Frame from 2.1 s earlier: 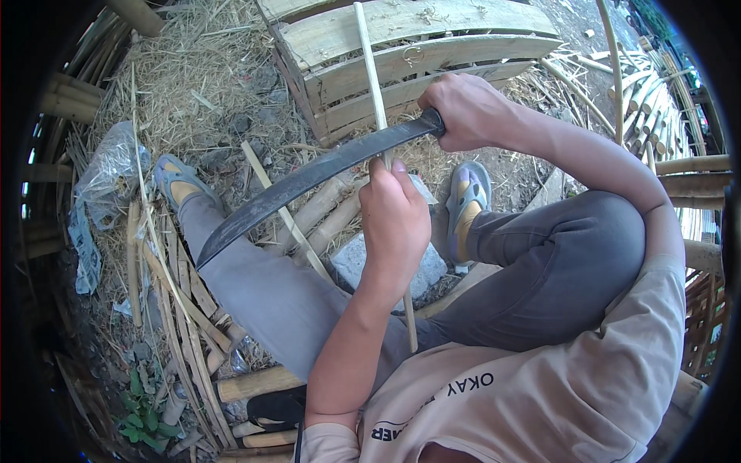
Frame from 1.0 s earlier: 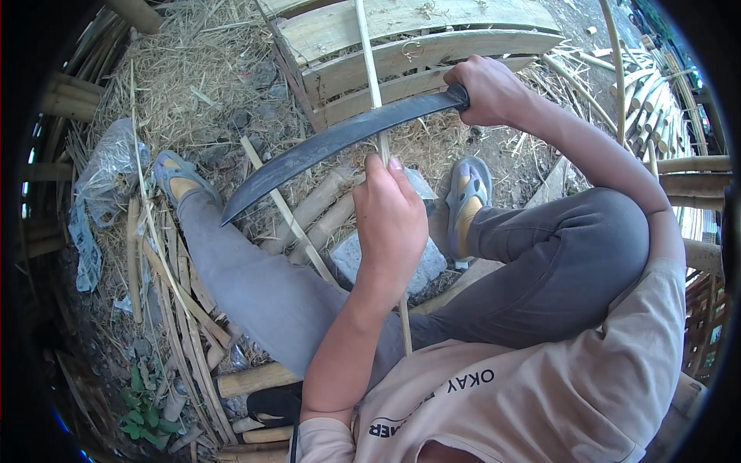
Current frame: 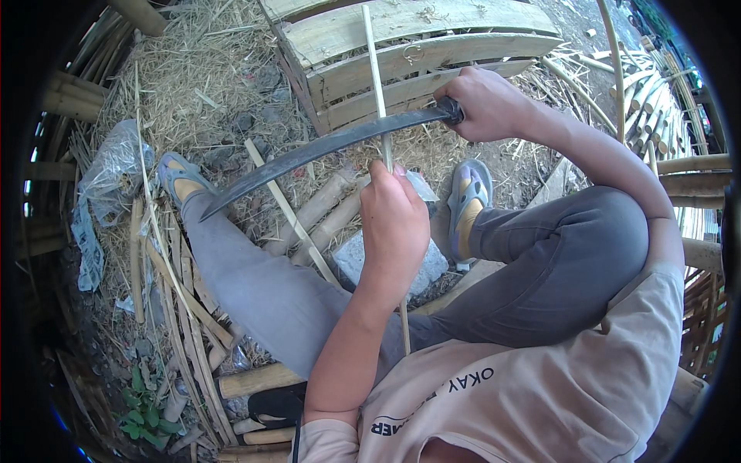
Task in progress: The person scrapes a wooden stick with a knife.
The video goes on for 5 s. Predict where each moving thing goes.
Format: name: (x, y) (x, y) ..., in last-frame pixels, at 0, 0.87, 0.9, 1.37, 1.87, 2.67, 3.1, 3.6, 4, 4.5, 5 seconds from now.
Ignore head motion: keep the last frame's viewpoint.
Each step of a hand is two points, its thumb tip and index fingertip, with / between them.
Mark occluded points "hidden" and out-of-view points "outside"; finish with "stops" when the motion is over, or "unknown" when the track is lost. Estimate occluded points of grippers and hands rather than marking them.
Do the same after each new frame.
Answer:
long dark curved knife: (333, 141) (358, 84) (371, 60) (348, 136) (327, 166) (332, 153) (327, 171) (360, 81) (321, 116) (312, 139) (339, 78)
left hand: (400, 169)/(397, 176) (399, 176)/(398, 188) (400, 177)/(399, 189) (399, 171)/(398, 178) (404, 170)/(404, 181) (397, 175)/(394, 183) (401, 175)/(398, 184) (399, 176)/(395, 190) (396, 171)/(390, 182) (400, 173)/(395, 184) (389, 175)/(386, 187)
right hand: (458, 115)/(451, 108) (479, 94)/(470, 82) (487, 92)/(478, 81) (472, 116)/(466, 112) (451, 124)/(446, 111) (461, 127)/(450, 119) (454, 130)/(443, 118) (478, 100)/(469, 90) (440, 119)/(445, 108) (445, 113)/(438, 100) (463, 84)/(456, 77)

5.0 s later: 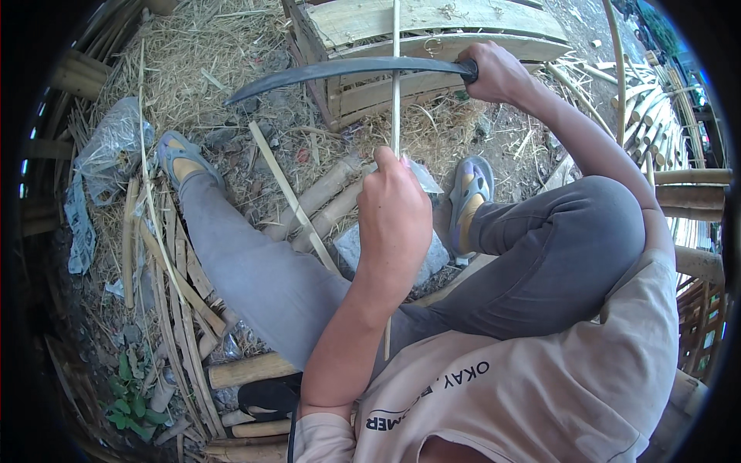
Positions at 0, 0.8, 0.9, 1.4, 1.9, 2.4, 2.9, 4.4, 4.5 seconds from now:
long dark curved knife: (353, 65) (330, 153) (329, 154) (357, 87) (328, 111) (315, 130) (376, 49) (338, 64) (344, 63)
left hand: (403, 159)/(398, 172) (414, 169)/(402, 166) (419, 164)/(411, 168) (409, 163)/(404, 176) (413, 168)/(396, 163) (407, 153)/(402, 162) stops
right hand: (474, 80)/(469, 72) (460, 122)/(457, 112) (466, 122)/(459, 111) (480, 93)/(474, 82) (461, 104)/(455, 100) (449, 102)/(445, 91) (487, 81)/(482, 76) (460, 83)/(455, 75) (464, 79)/(458, 71)

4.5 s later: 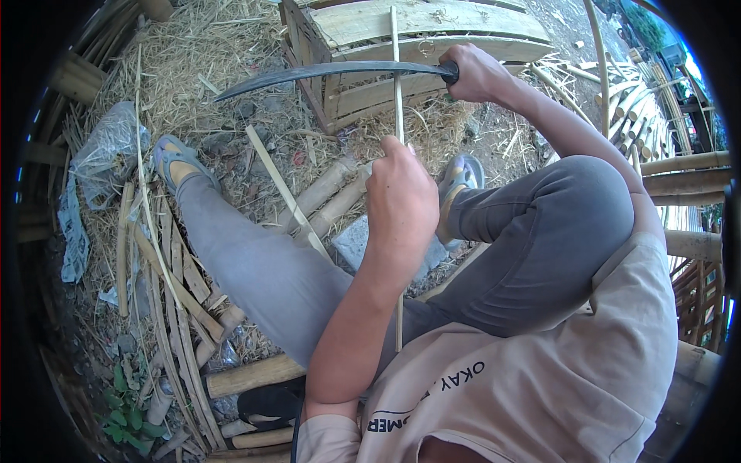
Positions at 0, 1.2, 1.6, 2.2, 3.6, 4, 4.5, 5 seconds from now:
long dark curved knife: (342, 66) (347, 64) (357, 59) (358, 66) (323, 121) (314, 117) (318, 143) (323, 136)
thin pale wooden stick: (401, 139) (395, 148) (392, 153) (397, 161) (396, 145) (384, 130) stops
left hand: (407, 148)/(400, 160) (404, 159)/(396, 166) (401, 165)/(391, 172) (405, 170)/(397, 182) (405, 152)/(397, 162) (396, 134)/(390, 148) (400, 144)/(389, 144) (398, 142)/(391, 150)
right hand: (454, 79)/(448, 72) (456, 85)/(451, 77) (470, 89)/(464, 82) (472, 80)/(462, 72) (428, 132)/(443, 116) (420, 124)/(434, 109) (442, 115)/(432, 103) (444, 107)/(433, 94)

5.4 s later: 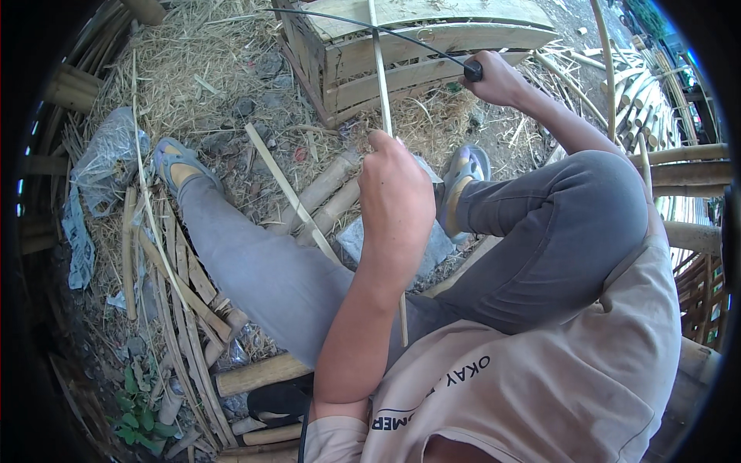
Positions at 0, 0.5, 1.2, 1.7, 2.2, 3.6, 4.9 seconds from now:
long dark curved knife: (376, 28) (306, 139) (346, 43) (289, 107) (302, 129) (333, 66) (385, 28)
left hand: (398, 142)/(391, 155) (392, 156)/(379, 148) (396, 156)/(385, 156) (395, 134)/(393, 148) (401, 135)/(398, 149) (393, 146)/(389, 159) (388, 171)/(377, 167)
right hand: (463, 80)/(472, 81) (427, 107)/(430, 99) (456, 73)/(456, 69) (412, 111)/(425, 92) (435, 100)/(427, 87) (445, 92)/(451, 79) (480, 68)/(479, 68)

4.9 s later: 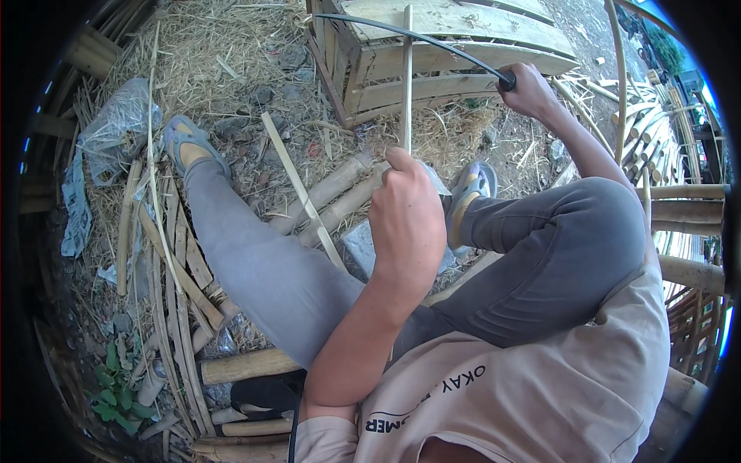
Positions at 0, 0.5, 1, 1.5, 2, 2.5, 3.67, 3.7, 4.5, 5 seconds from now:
long dark curved knife: (417, 36) (331, 121) (337, 133) (355, 110) (382, 56) (333, 139) (335, 105) (332, 112) (363, 73) (346, 98)
thin pale wooden stick: (406, 148) (408, 145) (409, 148) (399, 151) (410, 152) (409, 150) (411, 157) (410, 157) (404, 163) (409, 167)
left hand: (408, 178)/(397, 172) (415, 172)/(402, 168) (414, 174)/(403, 168) (412, 171)/(400, 173) (416, 179)/(405, 175) (418, 171)/(405, 173) (417, 178)/(407, 181) (416, 178)/(405, 181) (411, 184)/(400, 184) (418, 184)/(406, 189)
right hand: (504, 88)/(503, 88) (445, 122)/(452, 112) (465, 117)/(452, 100) (479, 103)/(471, 89) (480, 103)/(483, 98) (460, 118)/(448, 102) (466, 110)/(461, 106) (466, 112)/(459, 105) (480, 91)/(474, 79) (471, 103)/(465, 97)

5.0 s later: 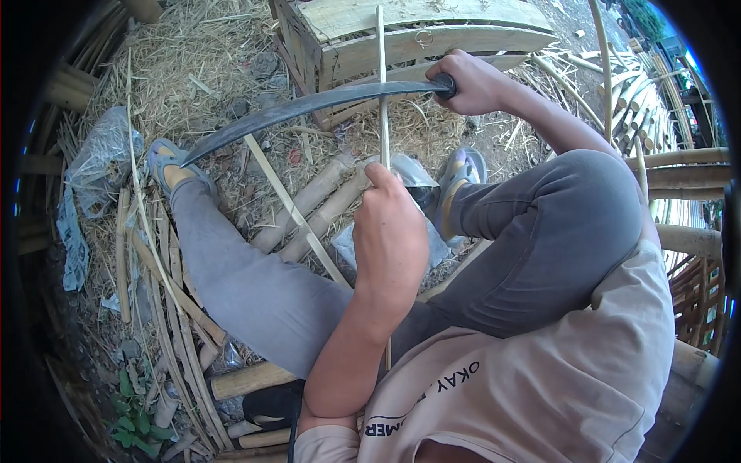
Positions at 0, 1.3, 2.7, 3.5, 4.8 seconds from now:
long dark curved knife: (317, 101) (361, 18) (354, 35) (311, 119) (308, 105)
thin pale wooden stick: (386, 164) (383, 176) (386, 178) (392, 179) (395, 180)
left hand: (396, 181)/(386, 187) (393, 190)/(385, 198) (395, 194)/(387, 202) (405, 186)/(399, 198) (406, 192)/(399, 201)
right hand: (445, 90)/(439, 85) (471, 65)/(465, 57) (463, 69)/(456, 58) (443, 94)/(428, 79) (447, 103)/(438, 95)

